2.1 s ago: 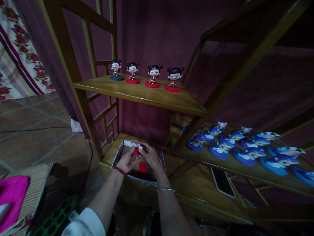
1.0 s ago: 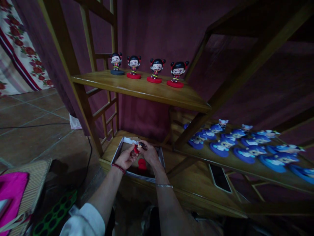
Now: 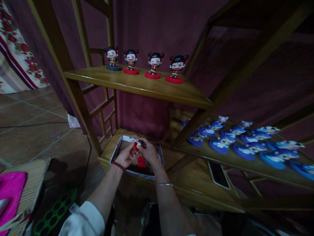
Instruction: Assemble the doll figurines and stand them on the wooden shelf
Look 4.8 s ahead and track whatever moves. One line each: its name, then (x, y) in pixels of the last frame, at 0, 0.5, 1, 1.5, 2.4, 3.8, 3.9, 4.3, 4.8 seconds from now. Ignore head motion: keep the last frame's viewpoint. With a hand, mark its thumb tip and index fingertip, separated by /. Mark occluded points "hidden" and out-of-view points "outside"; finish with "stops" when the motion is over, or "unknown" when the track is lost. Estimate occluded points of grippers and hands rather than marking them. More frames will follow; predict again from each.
small black-haired doll figurine: (140, 144) (140, 143) (140, 143) (139, 144) (139, 146) (134, 153) (132, 152) (128, 151) (120, 136)
round red figurine base: (136, 147) (136, 147) (136, 147) (135, 147) (135, 149) (129, 163) (128, 163) (124, 160) (116, 148)
left hand: (135, 141)/(137, 145) (135, 141)/(137, 145) (134, 141)/(137, 146) (134, 141)/(137, 146) (134, 143)/(137, 148) (127, 157)/(129, 160) (125, 156)/(128, 159) (121, 151)/(128, 157) (109, 141)/(117, 143)
right hand: (139, 146)/(137, 141) (140, 146)/(138, 140) (139, 147)/(137, 139) (139, 147)/(137, 140) (139, 149)/(136, 141) (132, 160)/(128, 147) (131, 159)/(128, 146) (126, 159)/(122, 143) (119, 145)/(112, 126)

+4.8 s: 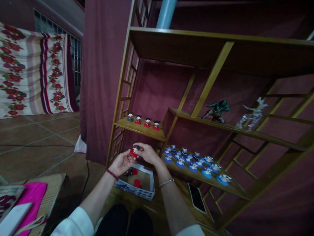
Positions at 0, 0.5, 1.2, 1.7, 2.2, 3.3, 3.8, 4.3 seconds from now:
small black-haired doll figurine: (135, 149) (135, 148) (134, 146) (131, 145) (130, 142) (129, 138) (128, 137) (129, 128)
round red figurine base: (133, 154) (133, 153) (131, 151) (129, 150) (128, 147) (128, 144) (128, 142) (128, 133)
left hand: (131, 151)/(134, 152) (131, 150)/(133, 151) (130, 150)/(131, 149) (128, 148)/(130, 148) (127, 146)/(130, 145) (125, 141)/(130, 142) (125, 139)/(125, 138) (125, 131)/(124, 130)
right hand: (135, 152)/(132, 146) (135, 151)/(132, 146) (134, 149)/(131, 143) (132, 148)/(130, 140) (130, 149)/(130, 139) (128, 146)/(128, 138) (127, 144)/(127, 136) (127, 135)/(127, 129)

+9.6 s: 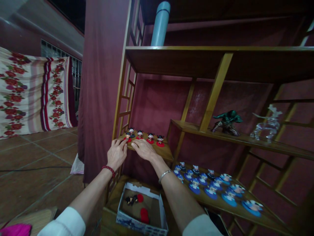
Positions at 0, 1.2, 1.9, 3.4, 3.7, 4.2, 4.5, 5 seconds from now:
right hand: (133, 143)/(131, 143) (133, 140)/(133, 142) (135, 144)/(136, 145) (143, 145)/(144, 147) (143, 145)/(145, 148) (144, 144)/(146, 148) (143, 144)/(145, 148) (146, 146)/(148, 147)

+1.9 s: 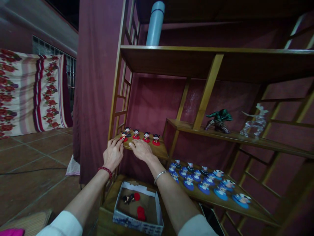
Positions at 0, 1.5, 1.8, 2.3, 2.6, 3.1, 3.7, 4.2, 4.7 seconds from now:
right hand: (130, 143)/(132, 144) (138, 144)/(140, 146) (139, 144)/(141, 147) (139, 143)/(141, 147) (139, 143)/(141, 147) (142, 145)/(144, 146) (147, 144)/(148, 147) stops

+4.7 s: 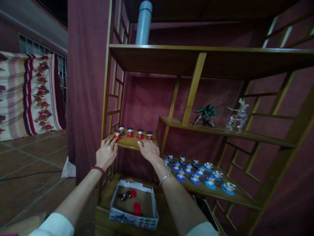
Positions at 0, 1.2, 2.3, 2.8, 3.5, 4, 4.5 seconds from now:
left hand: (117, 144)/(118, 138) (116, 144)/(116, 138) (116, 144)/(116, 138) (116, 149)/(115, 139) (122, 166)/(124, 155) (126, 184)/(130, 180) (126, 202)/(129, 201)
right hand: (139, 141)/(141, 143) (121, 141)/(120, 139) (120, 142)/(118, 139) (121, 144)/(119, 141) (124, 156)/(117, 154) (129, 177)/(124, 176) (134, 196)/(131, 198)

